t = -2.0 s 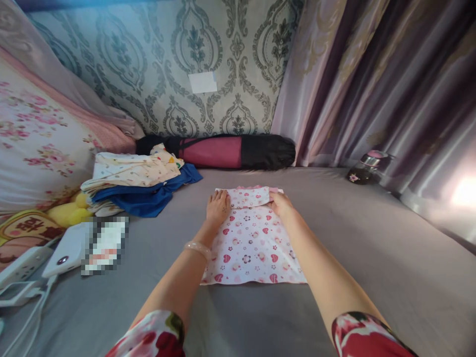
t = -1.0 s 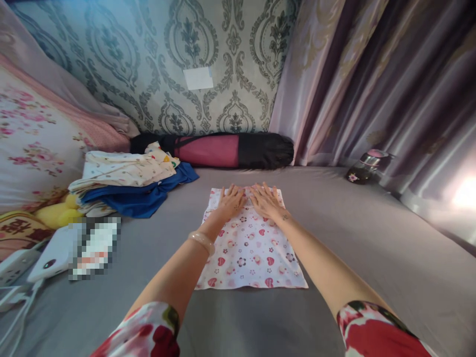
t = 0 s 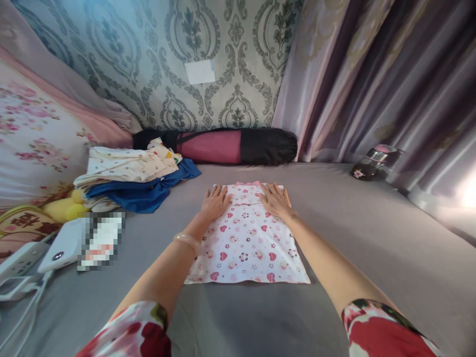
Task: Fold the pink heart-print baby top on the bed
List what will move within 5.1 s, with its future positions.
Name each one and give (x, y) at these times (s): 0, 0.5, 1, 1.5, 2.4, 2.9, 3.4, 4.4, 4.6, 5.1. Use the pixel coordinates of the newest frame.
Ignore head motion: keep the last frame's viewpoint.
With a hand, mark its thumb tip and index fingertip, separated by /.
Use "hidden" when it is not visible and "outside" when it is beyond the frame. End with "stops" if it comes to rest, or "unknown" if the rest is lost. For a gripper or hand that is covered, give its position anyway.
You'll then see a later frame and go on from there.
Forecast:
pink heart-print baby top: (248, 235) (248, 235) (248, 235) (245, 239) (243, 236) (243, 238) (243, 249) (246, 211) (245, 205) (246, 200)
left hand: (229, 195)/(226, 188) (229, 201)/(224, 190) (223, 204)/(218, 192) (208, 216)/(203, 213) (209, 212)/(204, 207) (207, 215)/(201, 212) (203, 262)/(204, 234) unknown
right hand: (261, 195)/(261, 185) (261, 200)/(261, 189) (271, 197)/(269, 188) (287, 216)/(288, 214) (285, 212)/(286, 211) (290, 217)/(290, 214) (297, 261)/(288, 248) (296, 207)/(293, 209) (288, 192)/(287, 192) (280, 187)/(283, 188)

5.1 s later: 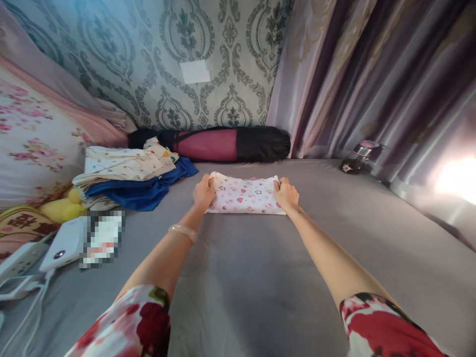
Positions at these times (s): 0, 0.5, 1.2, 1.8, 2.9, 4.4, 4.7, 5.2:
left hand: (212, 179)/(212, 183) (215, 182)/(212, 185) (210, 201)/(209, 192) (219, 199)/(218, 194) (235, 192)/(228, 183) (214, 189)/(216, 188) stops
right hand: (276, 182)/(279, 183) (275, 184)/(279, 187) (279, 194)/(280, 192) (272, 192)/(273, 190) (243, 192)/(247, 183) (257, 191)/(261, 183) (258, 191)/(261, 184) (244, 191)/(247, 183)

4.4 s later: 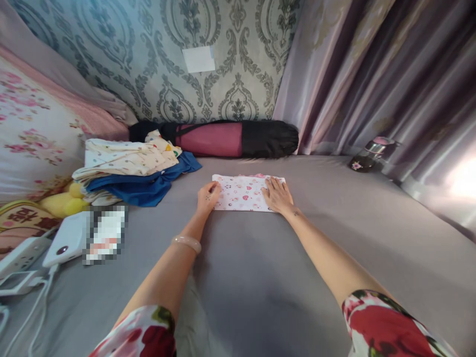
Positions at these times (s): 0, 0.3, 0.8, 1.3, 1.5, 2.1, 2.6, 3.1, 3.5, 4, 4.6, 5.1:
left hand: (218, 185)/(220, 184) (216, 185)/(217, 184) (216, 187)/(218, 183) (214, 186)/(216, 183) (213, 186)/(216, 183) (209, 187)/(214, 183) (206, 188)/(211, 183) (202, 185)/(207, 181) (201, 184)/(206, 181) (202, 183)/(207, 181) (222, 189)/(226, 182) (229, 190)/(226, 182)
right hand: (263, 189)/(266, 180) (263, 189)/(266, 181) (249, 188)/(252, 180) (243, 187)/(246, 179) (233, 188)/(237, 180) (228, 187)/(232, 179) (224, 187)/(228, 179) (210, 185)/(212, 178) (210, 186)/(212, 180) (208, 193)/(210, 186) (227, 188)/(228, 179) (235, 186)/(236, 178)

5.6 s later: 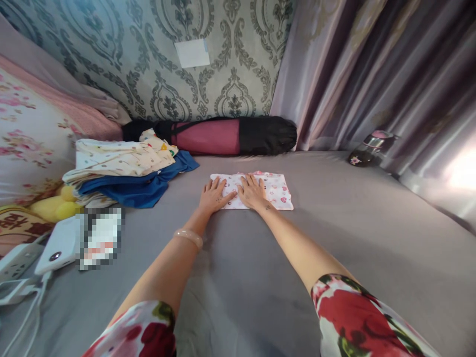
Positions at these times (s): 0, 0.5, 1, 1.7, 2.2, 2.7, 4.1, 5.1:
pink heart-print baby top: (249, 191) (249, 191) (249, 191) (249, 191) (249, 191) (249, 192) (253, 179) (259, 230)
right hand: (239, 186)/(241, 177) (248, 189)/(250, 180) (250, 189)/(252, 180) (270, 181)/(270, 180) (258, 178)/(259, 174) (272, 180)/(270, 177) (289, 166)/(286, 160) (313, 243)/(294, 237)

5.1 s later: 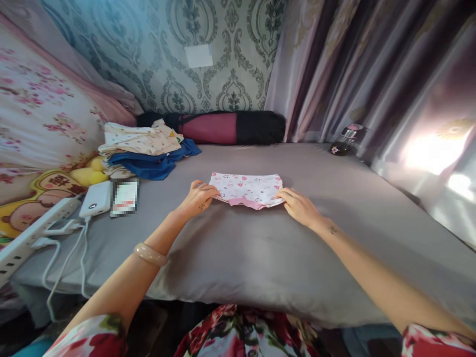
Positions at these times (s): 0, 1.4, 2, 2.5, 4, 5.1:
left hand: (210, 196)/(221, 197) (249, 191)/(249, 185) (243, 185)/(243, 178) (236, 183)/(237, 177) (216, 181)/(218, 178) (208, 180)/(214, 177)
right hand: (288, 202)/(274, 199) (254, 190)/(250, 184) (248, 187)/(246, 178) (254, 183)/(255, 176) (263, 185)/(266, 178) (240, 191)/(243, 182)

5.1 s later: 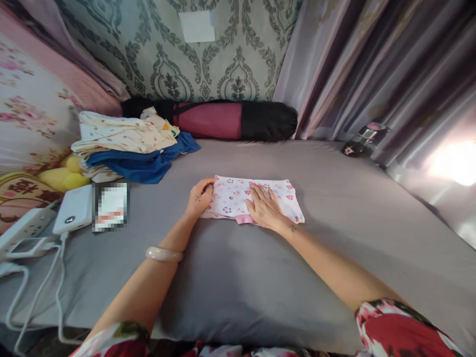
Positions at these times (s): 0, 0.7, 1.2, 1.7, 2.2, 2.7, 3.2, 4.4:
left hand: (210, 186)/(217, 181) (207, 185)/(214, 180) (204, 185)/(212, 179) (205, 183)/(210, 178) (207, 183)/(213, 180) (225, 192)/(226, 183) stops
right hand: (248, 200)/(250, 188) (226, 195)/(230, 184) (220, 193)/(224, 183) unknown

